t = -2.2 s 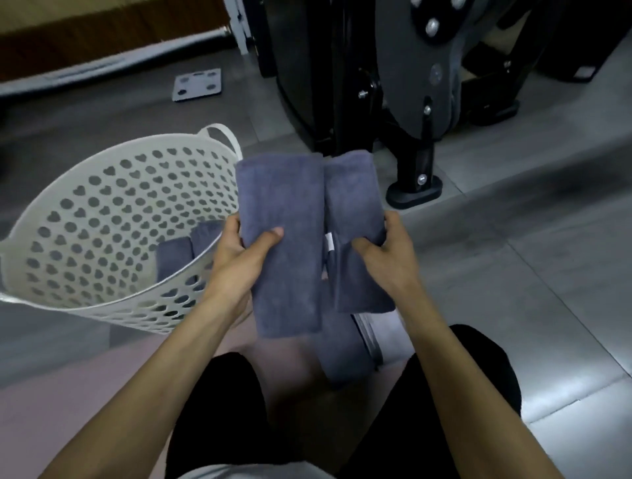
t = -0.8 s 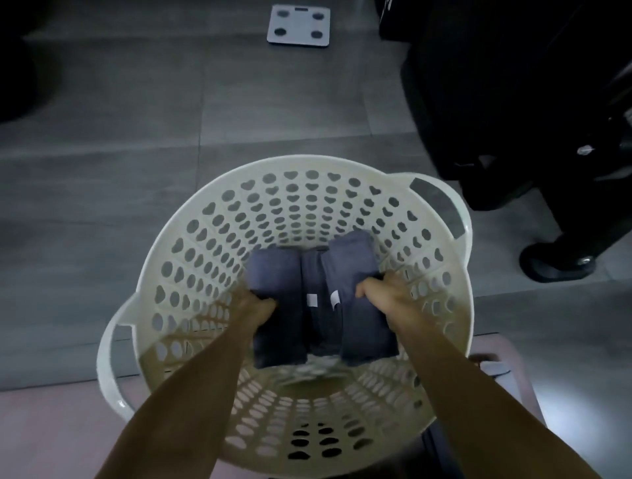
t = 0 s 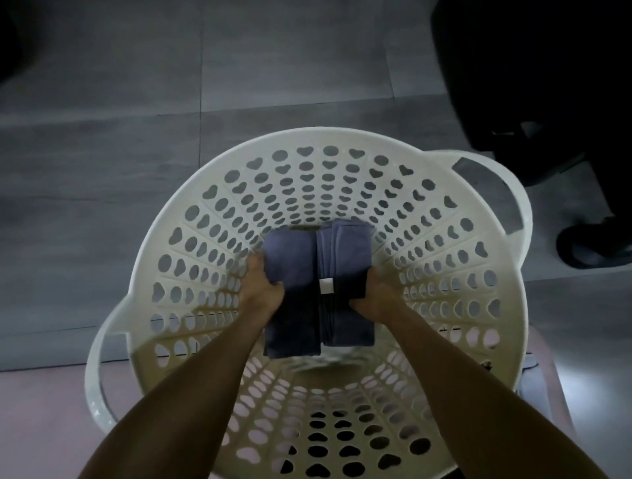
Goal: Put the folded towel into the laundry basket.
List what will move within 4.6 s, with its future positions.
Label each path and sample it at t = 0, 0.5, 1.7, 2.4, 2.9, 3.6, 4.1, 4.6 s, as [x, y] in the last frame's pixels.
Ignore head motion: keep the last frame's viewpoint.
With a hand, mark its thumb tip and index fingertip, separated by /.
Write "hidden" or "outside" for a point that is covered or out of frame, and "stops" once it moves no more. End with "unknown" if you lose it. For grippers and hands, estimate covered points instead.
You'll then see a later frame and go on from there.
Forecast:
folded dark purple-gray towel: [470, 425] [470, 425] [470, 425] [467, 417] [480, 431] [527, 463] outside [295, 320]
folded light gray towel: [506, 408] [506, 408] [506, 408] [505, 396] [483, 378] [530, 378] outside [422, 290]
left hand: [277, 279]/[260, 250] [296, 330]/[295, 253] outside [484, 438]/[454, 422] [509, 447]/[484, 424] outside/[538, 447] outside [306, 311]/[269, 278]
right hand: [348, 302]/[369, 268] [332, 320]/[330, 255] outside outside [559, 443]/[555, 438] [599, 444]/[598, 433] outside [444, 340]/[462, 291]

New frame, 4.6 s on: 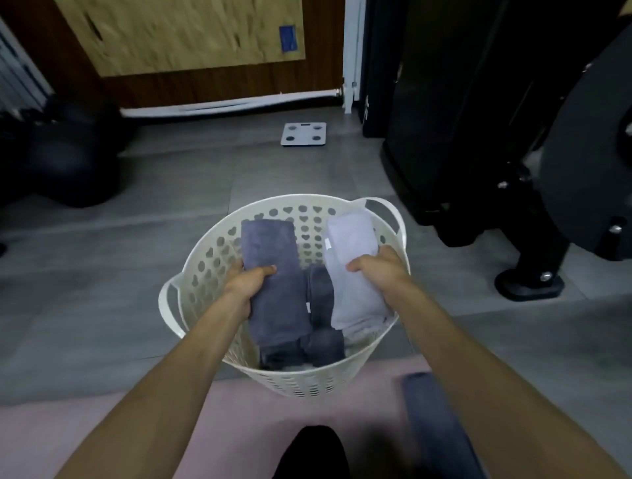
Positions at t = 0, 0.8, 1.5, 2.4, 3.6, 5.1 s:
folded dark purple-gray towel: [275, 281] [280, 296] [279, 294] [279, 294] [279, 294] hidden
folded light gray towel: [354, 272] [321, 275] [324, 287] stops
folded dark purple-gray towel: [437, 427] [437, 427] [437, 427] [437, 427] [454, 421] [285, 303]
white perforated laundry basket: [291, 293] [291, 293] [291, 293] [291, 293] [291, 293] [297, 281]
left hand: [278, 264]/[260, 258] [292, 326]/[283, 276] [290, 324]/[280, 278] [345, 325]/[355, 316] [466, 417]/[444, 408] [278, 301]/[268, 304]
right hand: [344, 261]/[363, 251] [323, 272]/[329, 270] [311, 301]/[310, 270] [406, 334]/[404, 329] [541, 478]/[533, 462] [338, 299]/[344, 306]

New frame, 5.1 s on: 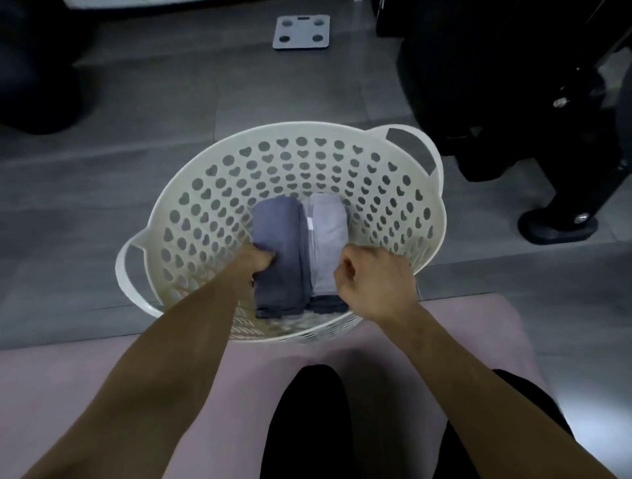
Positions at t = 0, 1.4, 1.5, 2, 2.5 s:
folded dark purple-gray towel: [280, 257] [245, 326] stops
white perforated laundry basket: [293, 231] [290, 244] [292, 246] [296, 241] [290, 182]
left hand: [272, 252]/[263, 254] [302, 328]/[302, 304] [306, 374]/[304, 339] [280, 278]/[283, 275] [271, 240]/[273, 233]
right hand: [343, 261]/[351, 268] [356, 296]/[369, 312] [360, 322]/[372, 326] [382, 276]/[366, 267] [365, 228]/[352, 219]

